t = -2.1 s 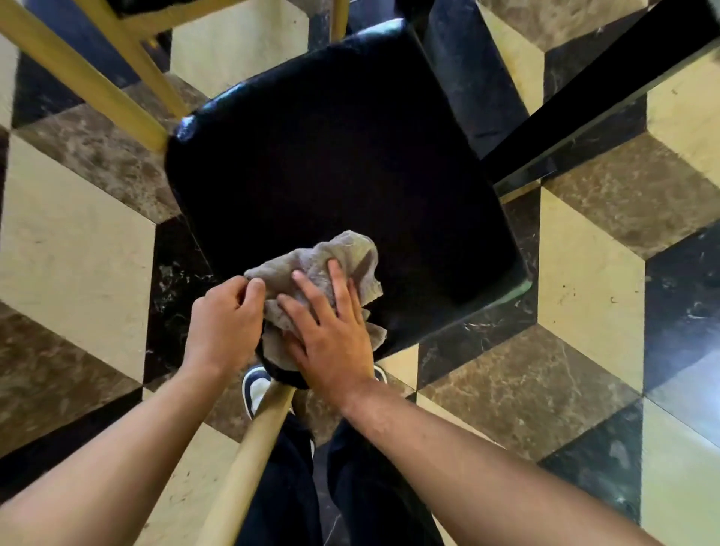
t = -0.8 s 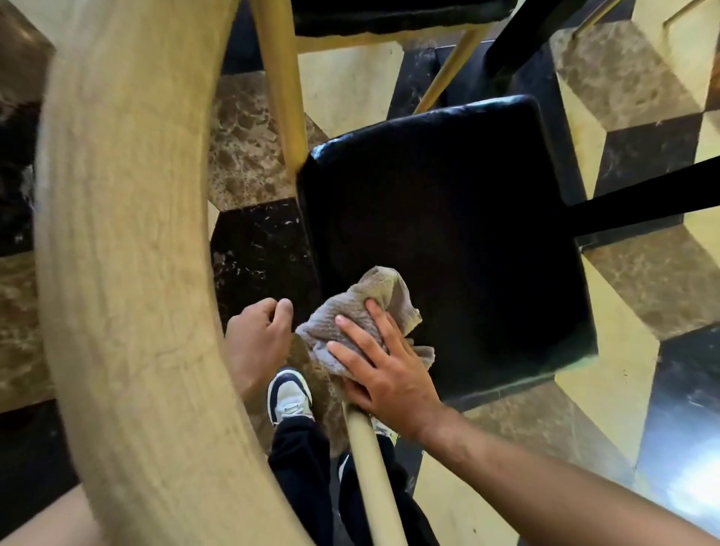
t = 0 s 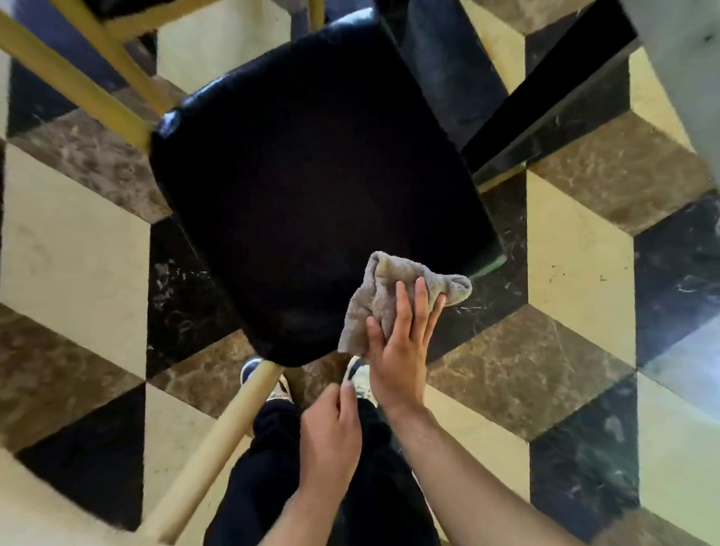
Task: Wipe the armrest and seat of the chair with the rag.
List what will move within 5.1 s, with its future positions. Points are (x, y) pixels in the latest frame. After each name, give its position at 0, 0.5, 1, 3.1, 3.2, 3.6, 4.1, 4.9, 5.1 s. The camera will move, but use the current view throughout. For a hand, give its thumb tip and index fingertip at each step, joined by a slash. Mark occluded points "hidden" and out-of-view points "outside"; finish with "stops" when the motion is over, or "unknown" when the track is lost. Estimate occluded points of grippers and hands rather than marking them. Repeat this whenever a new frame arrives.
grey cloth rag: (391, 295) (469, 235) (420, 134) (444, 279) (412, 285) (328, 257) (367, 114) (257, 92) (204, 107)
left hand: (345, 380)/(348, 418) (381, 340)/(391, 374) (347, 286)/(335, 262) unknown
right hand: (372, 316)/(402, 283) (483, 208)/(488, 213) (415, 89)/(428, 97) (437, 286)/(458, 263) (402, 297)/(417, 271) (309, 268)/(310, 242) (356, 106)/(380, 81) (194, 62)/(230, 81) (147, 110)/(177, 119)

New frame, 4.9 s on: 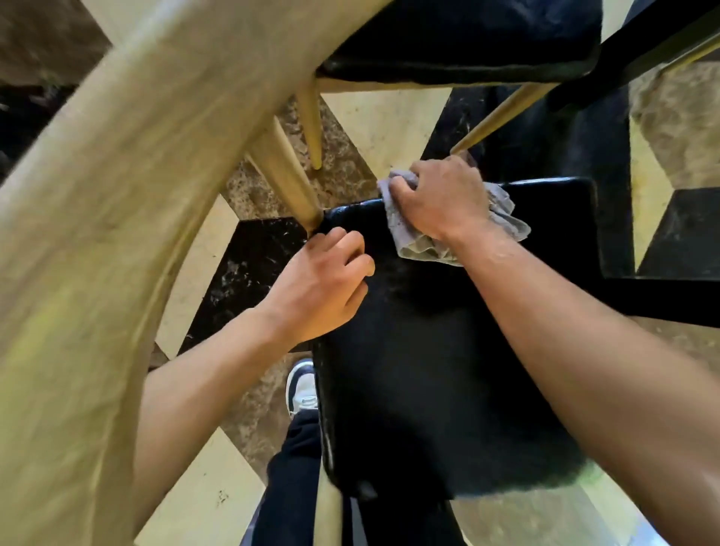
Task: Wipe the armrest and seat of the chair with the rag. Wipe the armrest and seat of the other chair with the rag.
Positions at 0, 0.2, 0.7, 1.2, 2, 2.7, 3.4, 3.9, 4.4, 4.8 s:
grey cloth rag: (441, 220) (386, 219) (371, 309) (369, 414) hidden hidden outside hidden outside hidden
left hand: (357, 274)/(359, 271) (331, 286)/(331, 285) (314, 356)/(309, 362) (262, 448)/(254, 461) unknown
right hand: (398, 171)/(416, 190) (333, 205)/(351, 213) (338, 345)/(331, 318) (370, 426)/(374, 400) unknown

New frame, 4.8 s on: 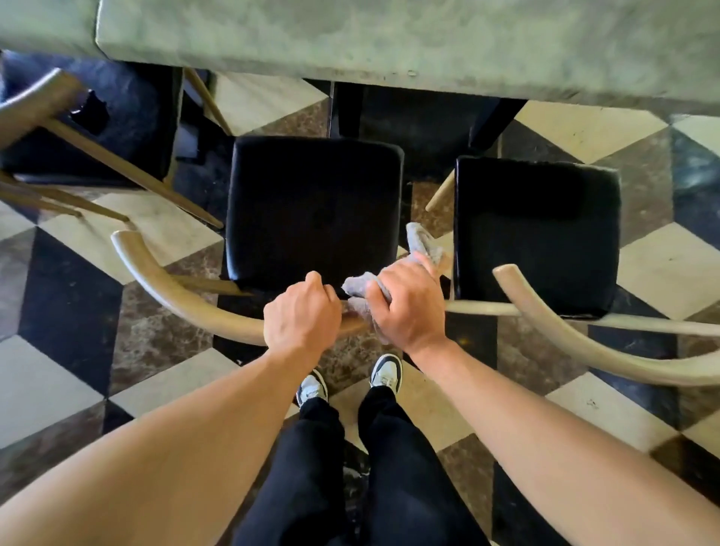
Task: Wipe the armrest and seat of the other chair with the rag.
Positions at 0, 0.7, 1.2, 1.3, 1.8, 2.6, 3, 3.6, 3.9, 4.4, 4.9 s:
grey cloth rag: (380, 288) (345, 313) (293, 331) (300, 329) (183, 303) (117, 244) (182, 308) (380, 287) (371, 301) (373, 309) (383, 315)
left hand: (319, 283)/(316, 301) (201, 275)/(201, 292) (197, 272)/(200, 288) (196, 274)/(199, 290) (125, 247)/(131, 224) (52, 253)/(75, 266) (138, 243)/(131, 269) (295, 254)/(285, 271) (334, 256)/(327, 260) (328, 251)/(322, 260) (311, 237)/(308, 248)
right hand: (379, 275)/(385, 297) (350, 299)/(355, 315) (305, 305)/(314, 324) (313, 304)/(322, 321) (158, 313)/(204, 303) (89, 231)/(123, 225) (165, 316)/(212, 310) (366, 268)/(376, 268) (373, 302)/(382, 302) (379, 304)/(383, 307) (396, 312)/(401, 315)

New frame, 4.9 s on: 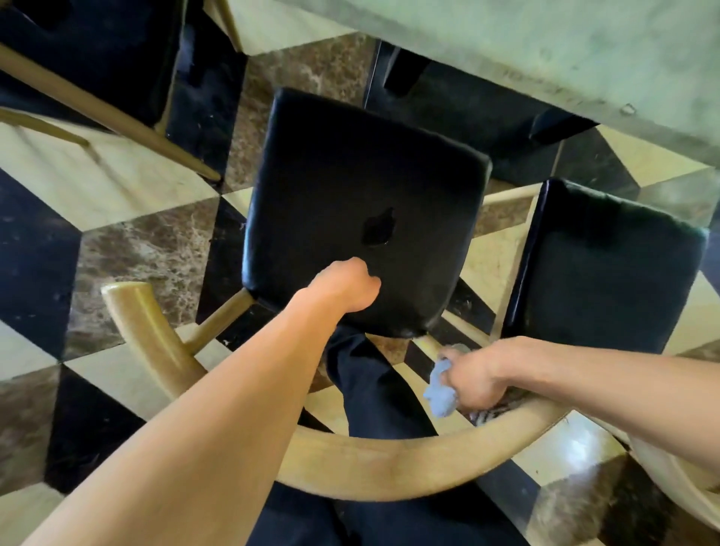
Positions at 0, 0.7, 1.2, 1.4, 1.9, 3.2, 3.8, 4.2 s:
grey cloth rag: (450, 392) (341, 318) (220, 356) (248, 343) (168, 338) (256, 108) (254, 231) (249, 140)
left hand: (372, 274)/(361, 281) (306, 216)/(295, 226) (192, 219)/(200, 236) (187, 211)/(192, 222) (183, 221)/(186, 232) (213, 143)/(211, 155) (214, 145)/(212, 166) (208, 123)/(213, 142)
right hand: (467, 393)/(476, 401) (336, 302)/(344, 310) (167, 306)/(166, 340) (198, 307)/(203, 305) (183, 316)/(176, 334) (271, 125)/(265, 116) (250, 266)/(237, 253) (248, 171)/(248, 152)

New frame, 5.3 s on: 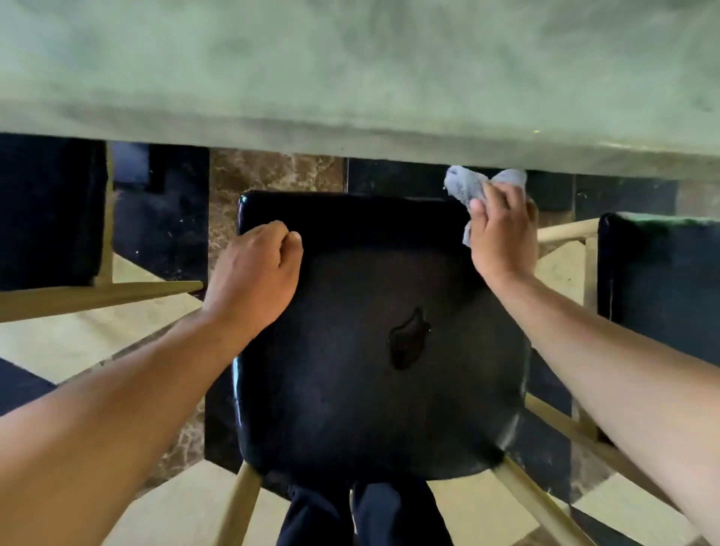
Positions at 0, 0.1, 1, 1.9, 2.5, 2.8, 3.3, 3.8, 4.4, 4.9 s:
grey cloth rag: (478, 194) (507, 198) (445, 196) (525, 362) (522, 274) (507, 425) (518, 331) (343, 242) (462, 238) (379, 329)
left hand: (289, 228)/(277, 262) (305, 228)/(294, 261) (283, 227)/(273, 262) (474, 300)/(457, 338) (455, 295)/(433, 329) (460, 318)/(439, 354) (400, 297)/(382, 336) (316, 256)/(305, 292) (317, 273)/(308, 315) (302, 299)/(288, 342)
right hand: (479, 203)/(486, 187) (509, 202)/(514, 194) (438, 212)/(447, 189) (499, 377)/(528, 356) (496, 298)/(524, 271) (481, 430)/(518, 430) (487, 336)/(515, 318) (308, 288)/(316, 240) (451, 274)/(452, 234) (337, 370)/(361, 323)

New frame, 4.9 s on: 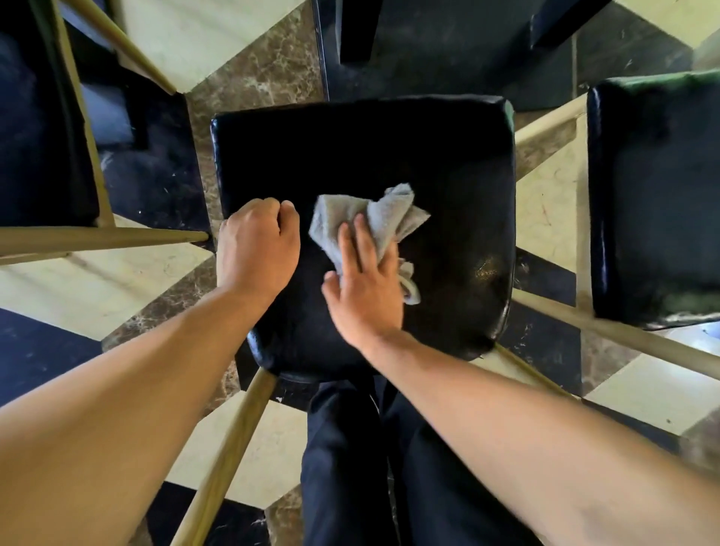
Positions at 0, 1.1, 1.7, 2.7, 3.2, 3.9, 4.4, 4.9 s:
grey cloth rag: (366, 231) (301, 291) (436, 190) (483, 278) (398, 344) (458, 339) (442, 344) (423, 338)
left hand: (282, 200)/(275, 240) (210, 219)/(209, 258) (271, 224)/(265, 260) (350, 282)/(340, 308) (297, 316)/(291, 335) (315, 312)/(309, 328) (317, 316)/(310, 331) (322, 292)/(320, 317)
right hand: (332, 273)/(349, 228) (321, 326)/(287, 309) (412, 224)/(418, 182) (445, 311)/(484, 267) (397, 385)/(398, 328) (463, 385)/(463, 317) (454, 388)/(438, 298) (406, 357)/(369, 340)

